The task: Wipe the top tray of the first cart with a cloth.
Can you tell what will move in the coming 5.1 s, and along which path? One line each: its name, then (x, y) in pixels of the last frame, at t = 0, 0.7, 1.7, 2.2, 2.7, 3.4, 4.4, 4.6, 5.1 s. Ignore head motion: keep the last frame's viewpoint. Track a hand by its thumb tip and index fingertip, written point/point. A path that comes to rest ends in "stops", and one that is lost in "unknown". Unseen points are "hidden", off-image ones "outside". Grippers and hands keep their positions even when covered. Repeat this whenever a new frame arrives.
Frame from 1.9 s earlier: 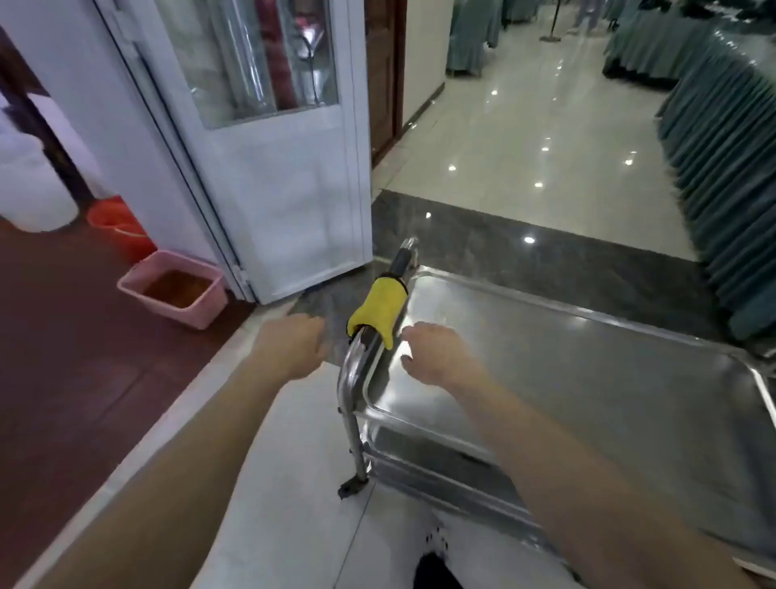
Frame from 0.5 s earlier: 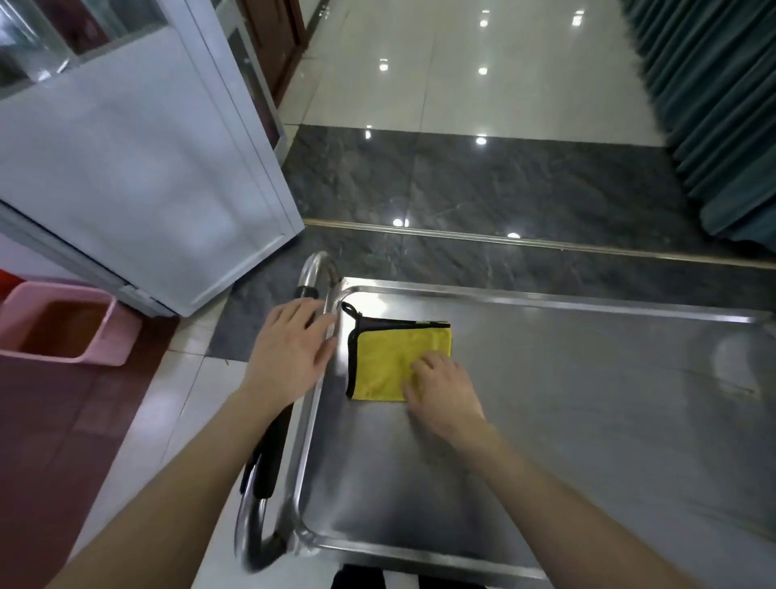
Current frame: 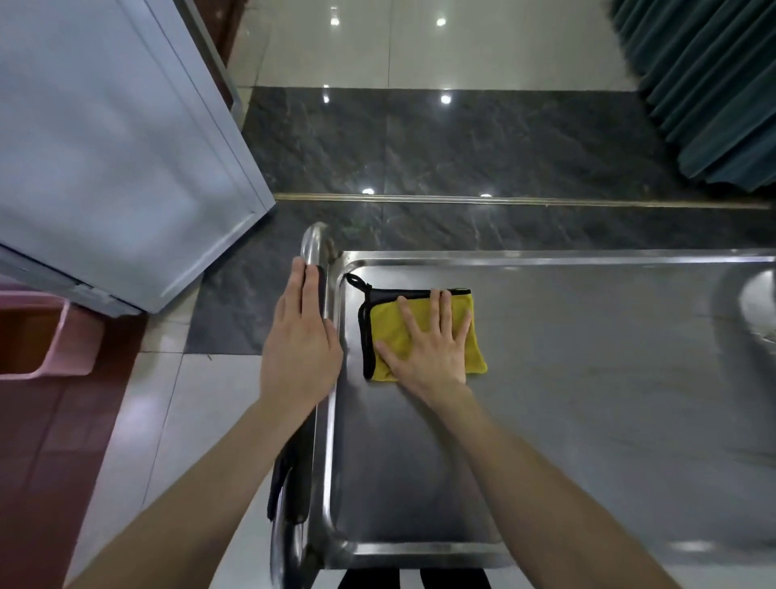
yellow cloth with black trim: (422, 335) (390, 295) (402, 308) (395, 412) (400, 490) (402, 400) (481, 515) (483, 389) (484, 332)
left hand: (326, 316)/(307, 264) (322, 311)/(311, 266) (315, 306)/(309, 265) (314, 353)/(305, 306) (301, 393)/(299, 342) (307, 393)/(297, 341) (371, 428)/(373, 370) (388, 446)/(388, 347) (405, 430)/(387, 325)
right hand: (381, 338)/(407, 297) (349, 299)/(363, 266) (361, 307)/(381, 272) (357, 416)/(370, 360) (360, 519)/(345, 459) (361, 422)/(349, 375) (449, 536)/(423, 490) (452, 404)/(434, 358) (455, 359)/(432, 324)

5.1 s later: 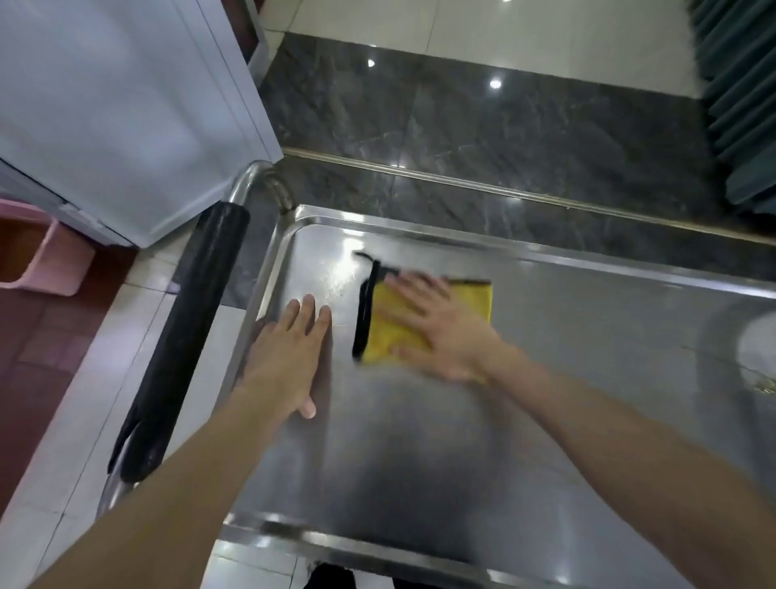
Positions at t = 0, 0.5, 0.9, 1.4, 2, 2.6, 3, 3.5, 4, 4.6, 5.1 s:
yellow cloth with black trim: (424, 319) (448, 326) (454, 412) (475, 415) (492, 293) (491, 293) (477, 389) (434, 511) (538, 542) (559, 357) (557, 289)
left hand: (322, 410)/(325, 294) (325, 412)/(326, 293) (318, 416)/(326, 298) (372, 463)/(384, 344) (377, 455)/(391, 340) (372, 459)/(391, 346) (367, 461)/(386, 347) (354, 468)/(380, 363) (426, 471)/(454, 348) (442, 462)/(469, 342) (445, 458)/(469, 338)
right hand: (393, 344)/(378, 302) (418, 352)/(406, 308) (434, 458)/(408, 404) (448, 452)/(428, 397) (453, 301)/(469, 265) (450, 296)/(475, 259) (431, 383)/(466, 337) (383, 517)/(411, 459) (484, 539)/(521, 483) (516, 362)/(537, 320) (518, 292)/(537, 256)

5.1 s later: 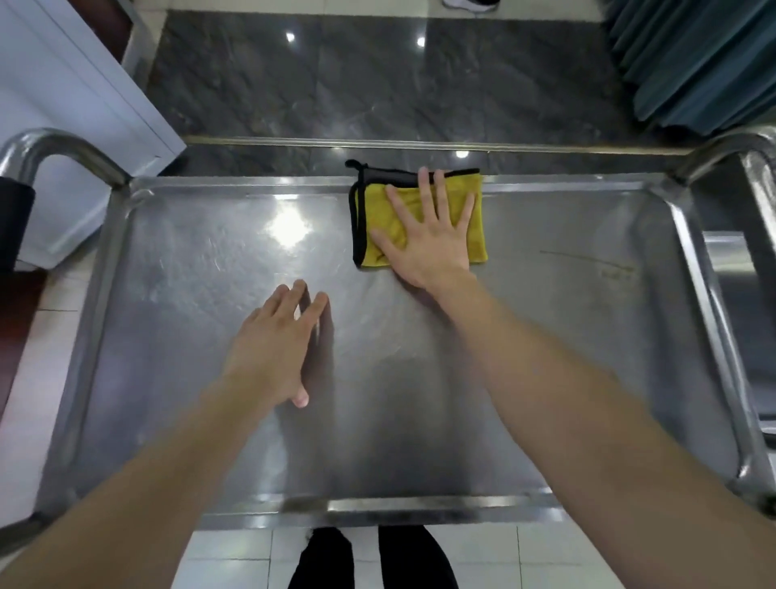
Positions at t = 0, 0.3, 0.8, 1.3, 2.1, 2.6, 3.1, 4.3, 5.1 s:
yellow cloth with black trim: (420, 219) (436, 375) (439, 345) (437, 270) (514, 404) (526, 352) (516, 263) (588, 292) (586, 221)
left hand: (316, 405)/(325, 281) (317, 411)/(323, 283) (315, 408)/(325, 282) (351, 475)/(338, 353) (406, 426)/(403, 298) (415, 422)/(413, 300) (417, 423)/(416, 299) (472, 373)/(481, 263) (472, 366)/(487, 255)
right hand: (378, 228)/(398, 189) (390, 401)/(404, 343) (395, 367)/(410, 313) (382, 282)/(413, 238) (460, 419)/(485, 358) (478, 375)/(496, 319) (470, 280)/(491, 234) (540, 300)/(562, 251) (533, 202)/(590, 185)

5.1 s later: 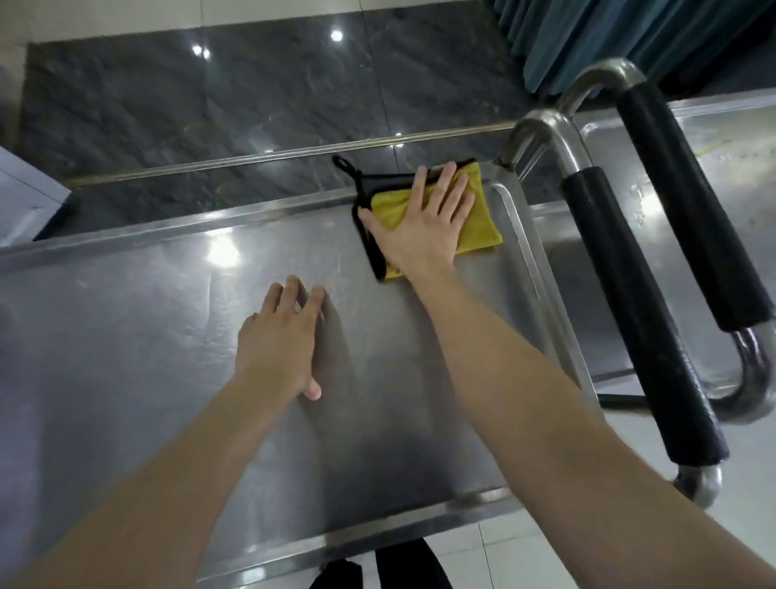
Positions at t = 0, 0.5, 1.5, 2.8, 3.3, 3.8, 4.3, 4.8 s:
yellow cloth with black trim: (427, 221) (469, 315) (488, 290) (472, 289) (389, 268) (368, 270) (371, 336) (404, 372)
left hand: (324, 395)/(320, 277) (327, 398)/(324, 278) (327, 402)/(326, 284) (332, 397)/(298, 297) (330, 398)/(298, 297) (333, 396)/(299, 294) (330, 399)/(298, 297) (326, 403)/(288, 350)
right hand: (365, 213)/(428, 183) (406, 301)/(473, 263) (431, 277)/(503, 246) (422, 292)/(461, 226) (347, 283)/(354, 229) (329, 284)/(333, 235) (332, 355)/(336, 295) (368, 390)/(374, 330)

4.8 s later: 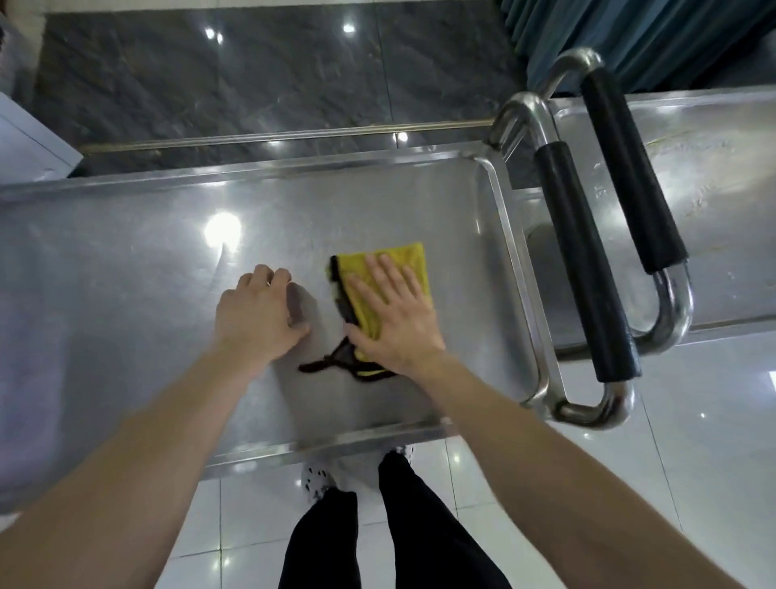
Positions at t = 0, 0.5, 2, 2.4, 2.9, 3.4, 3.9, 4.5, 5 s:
yellow cloth with black trim: (383, 310) (354, 344) (444, 332) (311, 326) (228, 273) (309, 221) (471, 196) (455, 204) (221, 290)
left hand: (313, 330)/(283, 282) (292, 403)/(266, 308) (194, 406)/(165, 300) (193, 406)/(167, 302) (188, 408)/(163, 314) (214, 362)/(194, 261) (217, 359)/(193, 256) (217, 359)/(192, 255) (104, 319)/(87, 282)
right hand: (351, 322)/(360, 272) (318, 369)/(326, 309) (393, 321)/(452, 290) (268, 333)/(296, 279) (185, 284)/(207, 229) (260, 222)/(294, 180) (436, 183)/(476, 160) (413, 195)/(449, 165) (189, 303)/(199, 251)

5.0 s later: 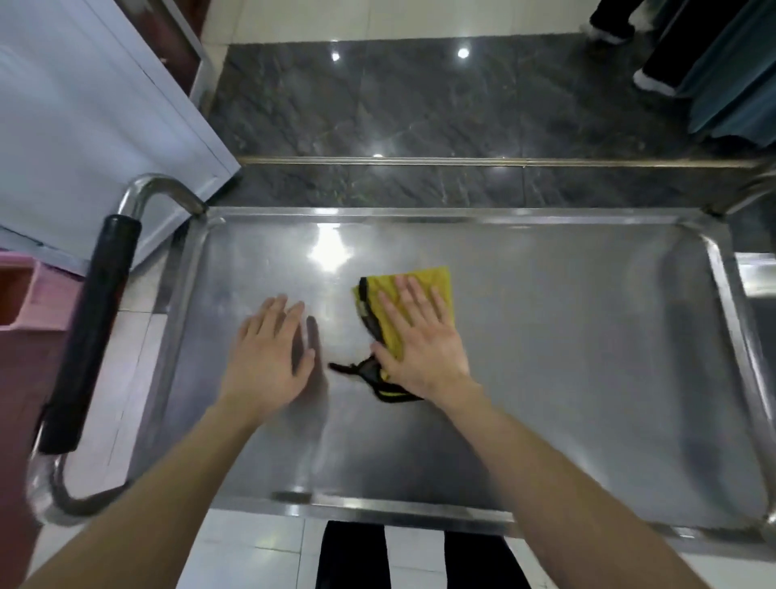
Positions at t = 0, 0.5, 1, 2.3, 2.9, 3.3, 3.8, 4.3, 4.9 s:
yellow cloth with black trim: (406, 332) (288, 267) (345, 257) (246, 329) (230, 399) (465, 446) (193, 454) (195, 403) (225, 256)
left hand: (313, 346)/(297, 307) (262, 337)/(248, 310) (261, 336)/(251, 302) (129, 331)/(109, 274) (104, 354)/(83, 303) (95, 345)/(83, 299) (83, 347)/(73, 303) (76, 356)/(67, 310) (82, 357)/(69, 312)
right hand: (378, 340)/(391, 290) (254, 270)/(272, 230) (304, 254)/(336, 220) (200, 340)/(231, 290) (189, 413)/(207, 356) (411, 434)/(471, 405) (176, 504)/(159, 450) (170, 455)/(159, 403) (193, 275)/(205, 231)

